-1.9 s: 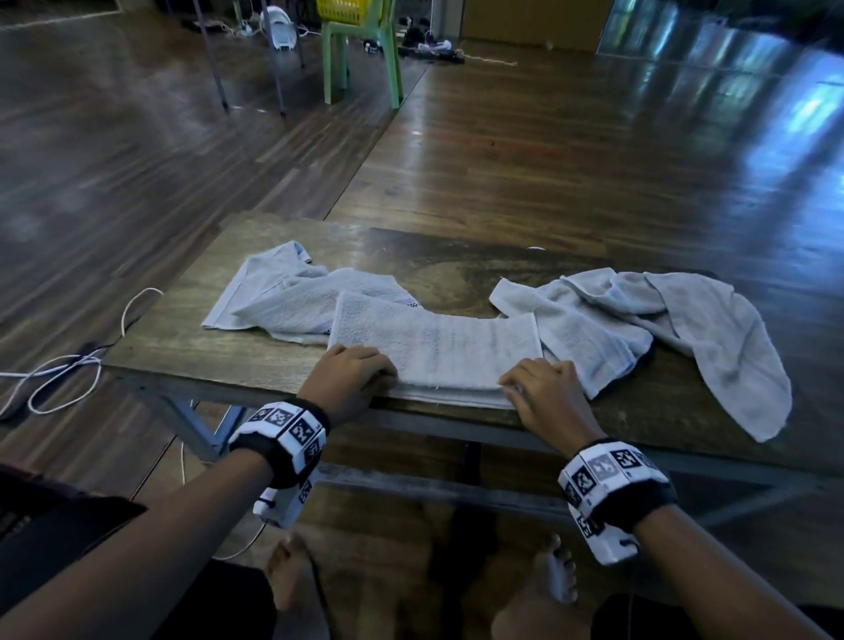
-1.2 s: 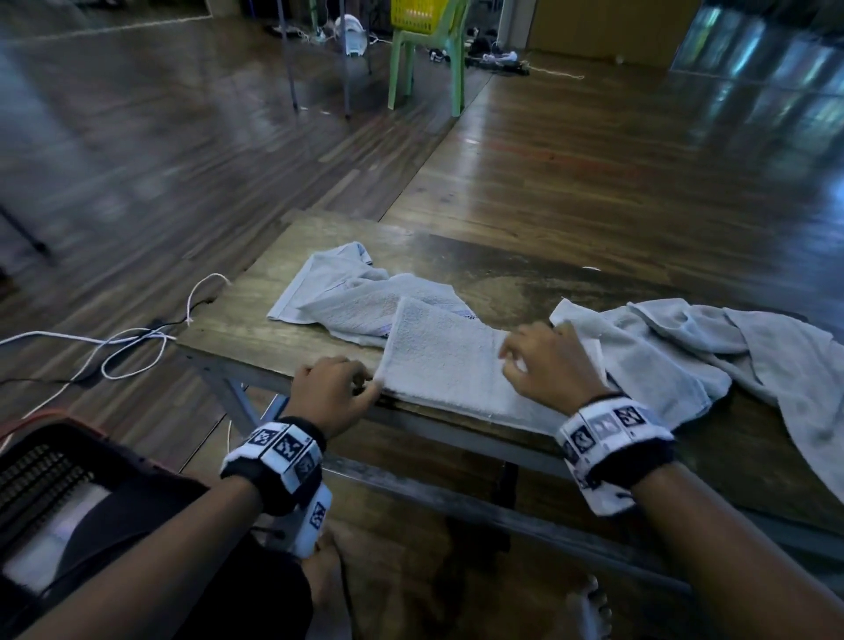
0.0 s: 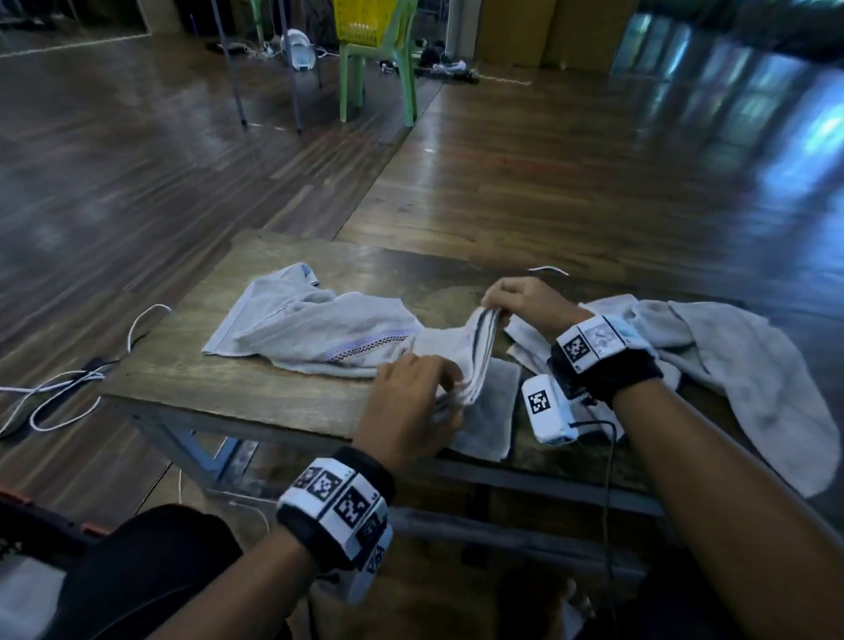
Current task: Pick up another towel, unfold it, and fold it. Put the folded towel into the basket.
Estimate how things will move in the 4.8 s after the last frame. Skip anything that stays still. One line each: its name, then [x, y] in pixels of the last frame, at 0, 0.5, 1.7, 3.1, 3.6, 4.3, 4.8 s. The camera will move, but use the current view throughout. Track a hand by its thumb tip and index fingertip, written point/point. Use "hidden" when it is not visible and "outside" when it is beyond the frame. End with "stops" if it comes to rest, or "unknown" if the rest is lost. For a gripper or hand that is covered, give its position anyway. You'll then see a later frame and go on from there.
white towel with checkered stripe: [472, 383] [456, 388] [484, 442] [489, 431] [490, 433] [486, 417] [231, 417]
left hand: [456, 408]/[457, 387] [484, 461]/[489, 445] [460, 387]/[465, 380] [463, 398]/[450, 363] [444, 410]/[423, 433] [426, 376]/[431, 381] [23, 396]/[63, 371]
right hand: [488, 299]/[485, 310] [517, 360]/[513, 361] [529, 395]/[530, 390] [518, 412]/[525, 376] [532, 408]/[546, 432] [552, 389]/[541, 389] [329, 331]/[317, 334]

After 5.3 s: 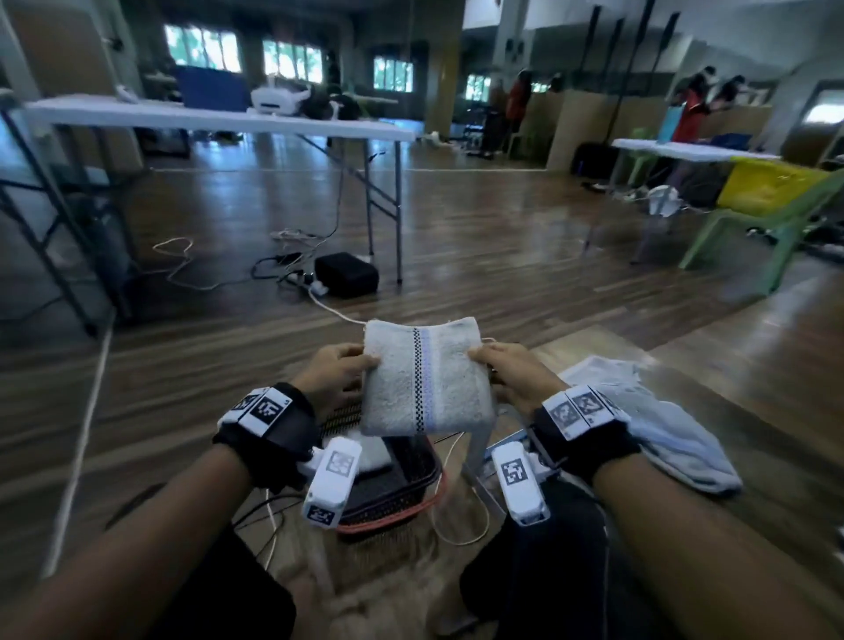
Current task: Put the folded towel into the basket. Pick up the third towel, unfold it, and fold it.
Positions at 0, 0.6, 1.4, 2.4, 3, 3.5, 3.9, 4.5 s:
white towel with checkered stripe: [426, 377] [362, 428] [356, 445] [366, 423] stops
left hand: [380, 362]/[383, 356] [337, 423]/[340, 430] [330, 441]/[320, 438] [350, 417]/[342, 427] [467, 323]/[456, 324] [654, 390]/[636, 377] [629, 396]/[621, 391] [626, 382]/[626, 384]
right hand: [467, 354]/[462, 356] [381, 407]/[385, 413] [373, 426]/[374, 432] [371, 424]/[384, 430] [510, 338]/[515, 347] [746, 433]/[754, 443] [697, 435]/[697, 436] [670, 404]/[668, 403]

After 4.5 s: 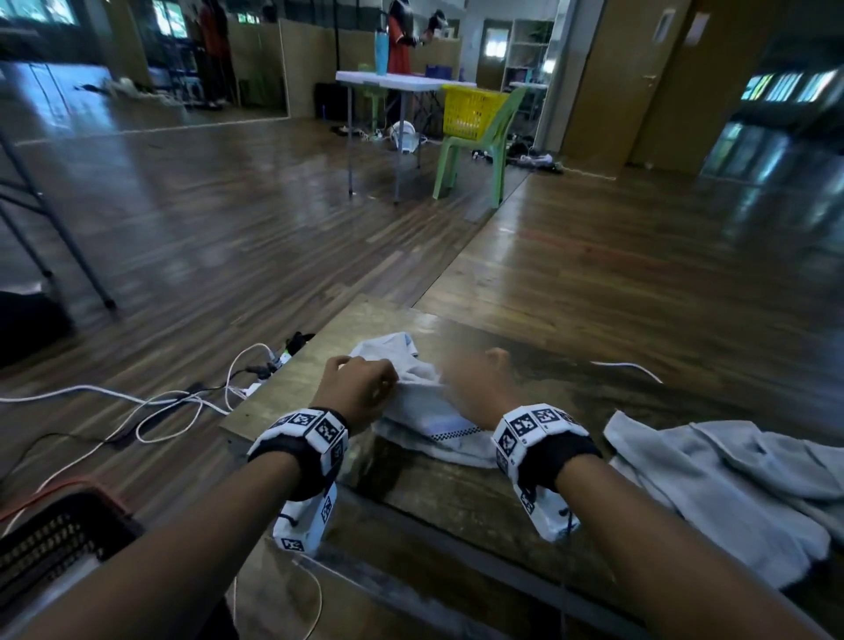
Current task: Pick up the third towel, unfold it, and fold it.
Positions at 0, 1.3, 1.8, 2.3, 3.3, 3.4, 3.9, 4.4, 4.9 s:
white towel with checkered stripe: [425, 406] hidden hidden hidden hidden hidden outside [526, 528] [515, 504]
right hand: [444, 386]/[442, 383] [838, 274]/outside outside unknown

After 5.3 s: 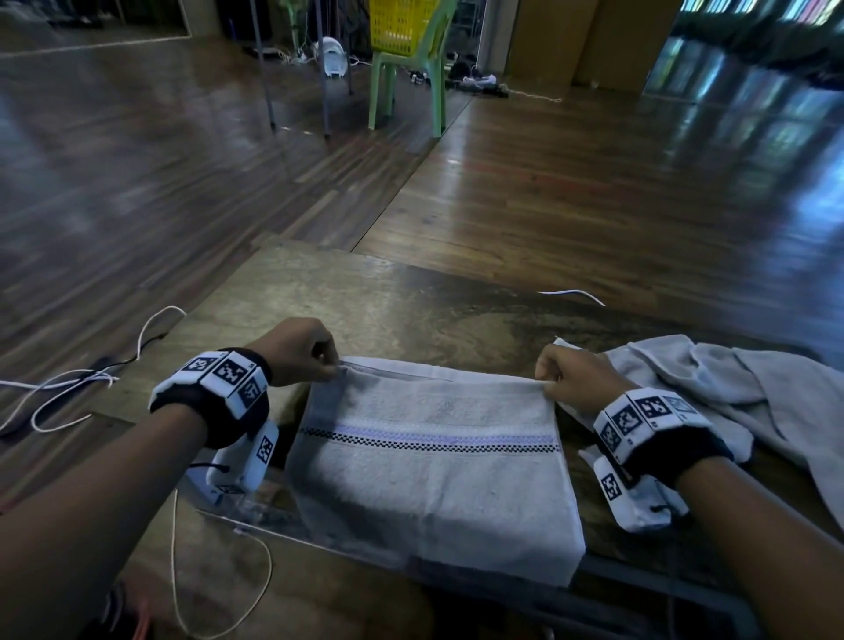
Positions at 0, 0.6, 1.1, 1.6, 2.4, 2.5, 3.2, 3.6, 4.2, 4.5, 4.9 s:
white towel with checkered stripe: [435, 465] [439, 477] [450, 487] [459, 467] [438, 474] [438, 458] [437, 433] [455, 319] [448, 405] [429, 415] [409, 414]
left hand: [341, 370]/[331, 369] [322, 386]/[323, 382] [327, 392]/[329, 390] [298, 325]/[315, 313] [291, 426]/[300, 422] [295, 409]/[301, 406] [335, 370]/[334, 365] [310, 317]/[315, 303] [328, 448]/[342, 440] [314, 422]/[299, 429] [321, 435]/[283, 444]
right hand: [546, 384]/[542, 382] [575, 405]/[560, 401] [590, 423]/[583, 419] [643, 354]/[640, 352] [592, 464]/[593, 466] [578, 438]/[575, 436] [550, 392]/[538, 396] [595, 345]/[592, 331] [595, 462]/[560, 455] [495, 392]/[470, 403] [360, 351]/[353, 330]

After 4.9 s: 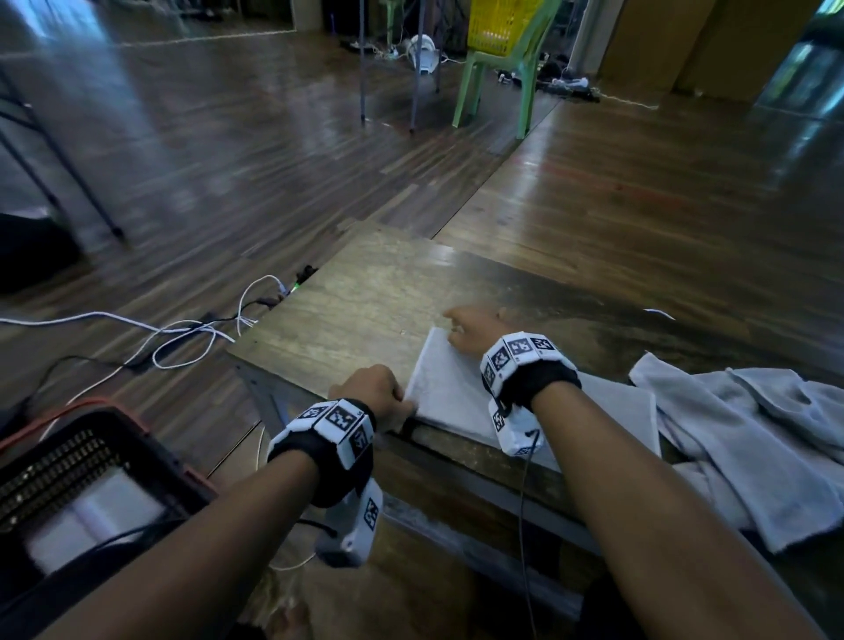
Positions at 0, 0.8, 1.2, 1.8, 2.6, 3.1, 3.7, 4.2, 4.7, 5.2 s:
white towel with checkered stripe: [494, 401] [517, 409] [525, 399] [526, 411] [542, 474] [549, 471] [553, 472] [554, 466] [562, 467] [550, 457]
left hand: [414, 405]/[385, 407] [479, 386]/[478, 367] [566, 459]/[571, 443] [502, 404]/[512, 384] [500, 404]/[495, 402] [514, 400]/[514, 396] [515, 396]/[509, 395] [501, 385]/[499, 388] [551, 430]/[535, 398] [518, 411]/[500, 375]
right hand: [452, 336]/[445, 316] [547, 319]/[536, 320] [578, 365]/[586, 361] [567, 436]/[537, 429] [591, 428]/[590, 422] [611, 424]/[610, 421] [606, 423]/[613, 422] [603, 407]/[611, 410] [591, 433]/[593, 416] [590, 439]/[600, 403]

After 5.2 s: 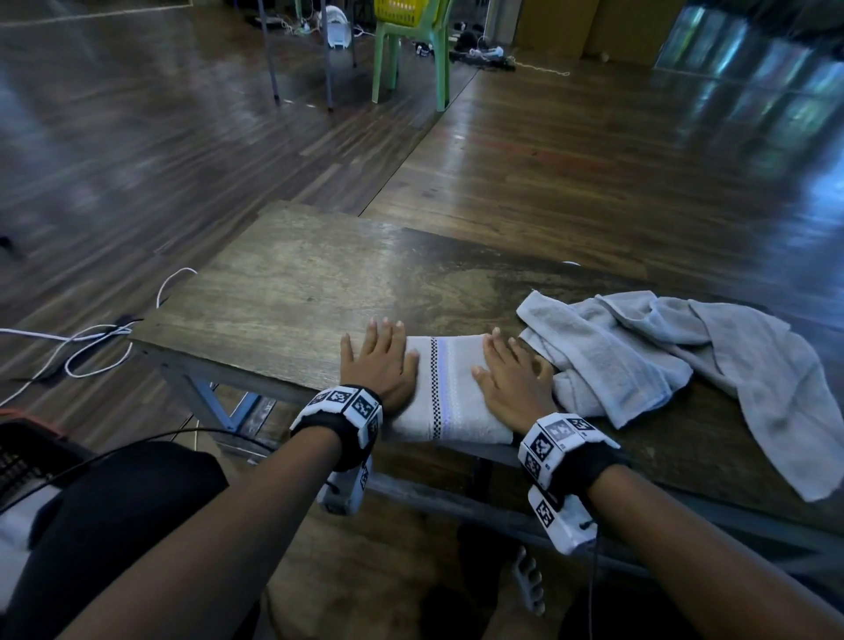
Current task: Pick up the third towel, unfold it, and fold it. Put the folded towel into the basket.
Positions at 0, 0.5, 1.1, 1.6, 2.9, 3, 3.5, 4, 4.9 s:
white towel with checkered stripe: [447, 387] [446, 393] [415, 420] hidden outside outside outside outside outside
left hand: [413, 350]/[400, 324] [400, 372]/[379, 381] [355, 366]/[367, 362] outside outside outside outside outside outside
right hand: [476, 364]/[487, 335] [483, 374]/[497, 392] [475, 363]/[469, 369] [209, 282]/[218, 297] [9, 482]/[23, 490] [13, 483]/[31, 488] [30, 489]/[28, 496] [16, 513]/[12, 490] outside

